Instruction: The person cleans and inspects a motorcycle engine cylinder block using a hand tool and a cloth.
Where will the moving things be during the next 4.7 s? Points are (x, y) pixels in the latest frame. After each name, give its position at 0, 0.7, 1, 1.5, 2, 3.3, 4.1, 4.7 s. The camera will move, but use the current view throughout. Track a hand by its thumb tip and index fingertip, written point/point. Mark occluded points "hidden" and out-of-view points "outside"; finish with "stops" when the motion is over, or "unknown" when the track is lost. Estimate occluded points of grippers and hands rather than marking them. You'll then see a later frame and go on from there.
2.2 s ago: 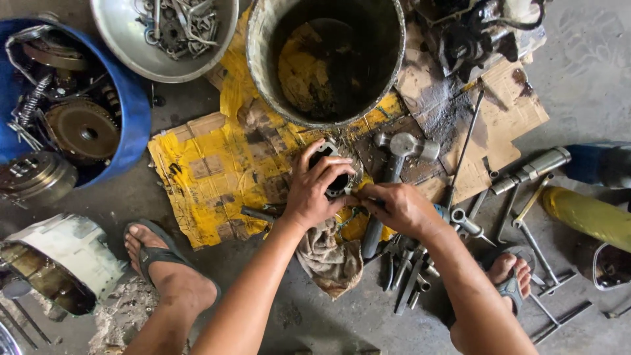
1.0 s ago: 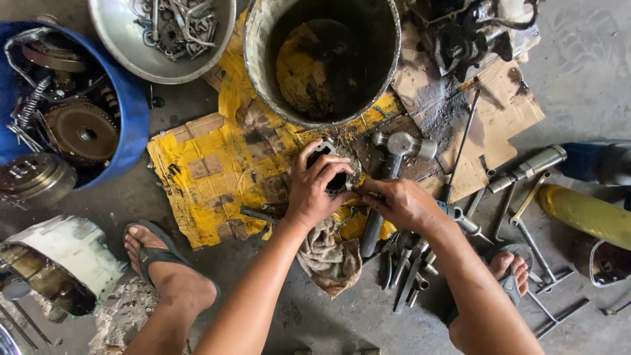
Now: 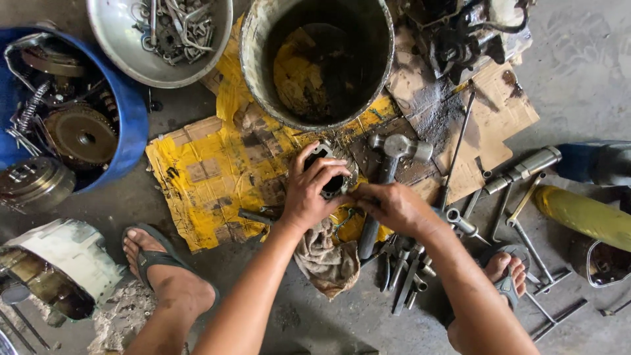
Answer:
left hand: (354, 196)/(345, 173) (352, 195)/(342, 173) (353, 191)/(339, 172) stops

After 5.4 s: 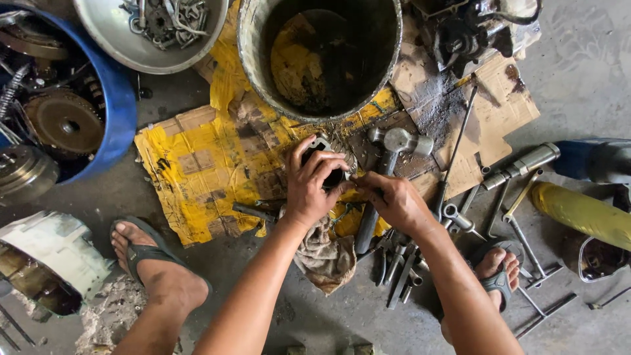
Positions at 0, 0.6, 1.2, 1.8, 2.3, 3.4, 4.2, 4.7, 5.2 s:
blue-handled scraper knife: (381, 195) (381, 198) (380, 204) (380, 197) (382, 201) (348, 241) (344, 250) (341, 252) (348, 246)
left hand: (358, 183)/(342, 167) (357, 179)/(342, 166) (353, 187)/(344, 166) (352, 183)/(340, 170) (356, 184)/(341, 170) (353, 190)/(306, 137) stops
right hand: (363, 193)/(358, 182) (366, 194)/(361, 182) (365, 199)/(360, 185) (363, 194)/(357, 183) (368, 197)/(365, 189) (349, 195)/(346, 204) (340, 198)/(346, 193) (335, 202)/(340, 199) (349, 196)/(349, 200)

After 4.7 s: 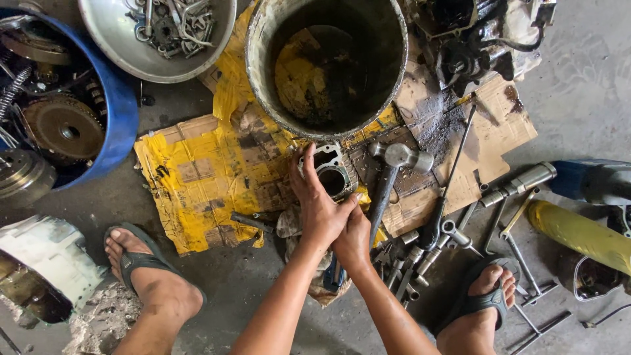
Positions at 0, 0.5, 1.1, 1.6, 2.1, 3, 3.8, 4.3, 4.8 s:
blue-handled scraper knife: (339, 260) (346, 255) (342, 258) (347, 253) (346, 259) (346, 255) (352, 253) stops
right hand: (334, 210)/(339, 207) (348, 205)/(348, 208) (339, 206)/(337, 206) (346, 206)/(347, 211) (344, 213)/(344, 212) (346, 207)/(344, 209) (346, 206)/(348, 205) (349, 206)/(349, 206) (345, 209)/(346, 211)

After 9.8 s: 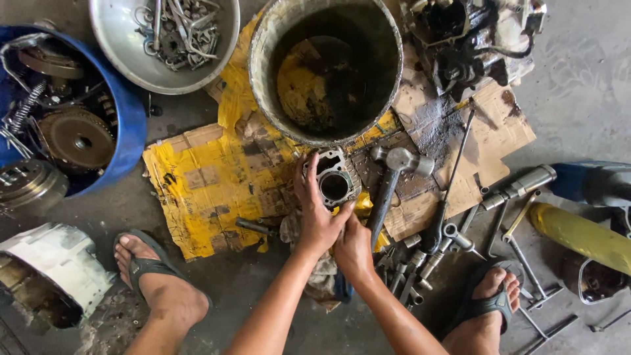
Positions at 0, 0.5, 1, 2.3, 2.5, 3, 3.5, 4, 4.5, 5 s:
blue-handled scraper knife: (347, 265) (345, 265) (347, 264) (357, 261) (355, 263) (348, 268) (350, 261) (353, 242) (349, 241) (357, 245)
left hand: (353, 200)/(314, 155) (358, 198)/(314, 155) (358, 200)/(316, 155) (360, 197)/(316, 155) (358, 199)/(316, 155) (366, 201)/(317, 156) (297, 203)/(285, 168) (314, 178)/(305, 155) (306, 172)/(302, 155) (304, 173)/(303, 159)
right hand: (343, 220)/(341, 216) (345, 219)/(344, 214) (347, 219)/(345, 216) (348, 215)/(348, 215) (348, 216)/(348, 212) (347, 219)/(345, 222) (353, 223)/(347, 217) (346, 206)/(348, 218) (348, 205)/(345, 214) (348, 212)/(344, 215)

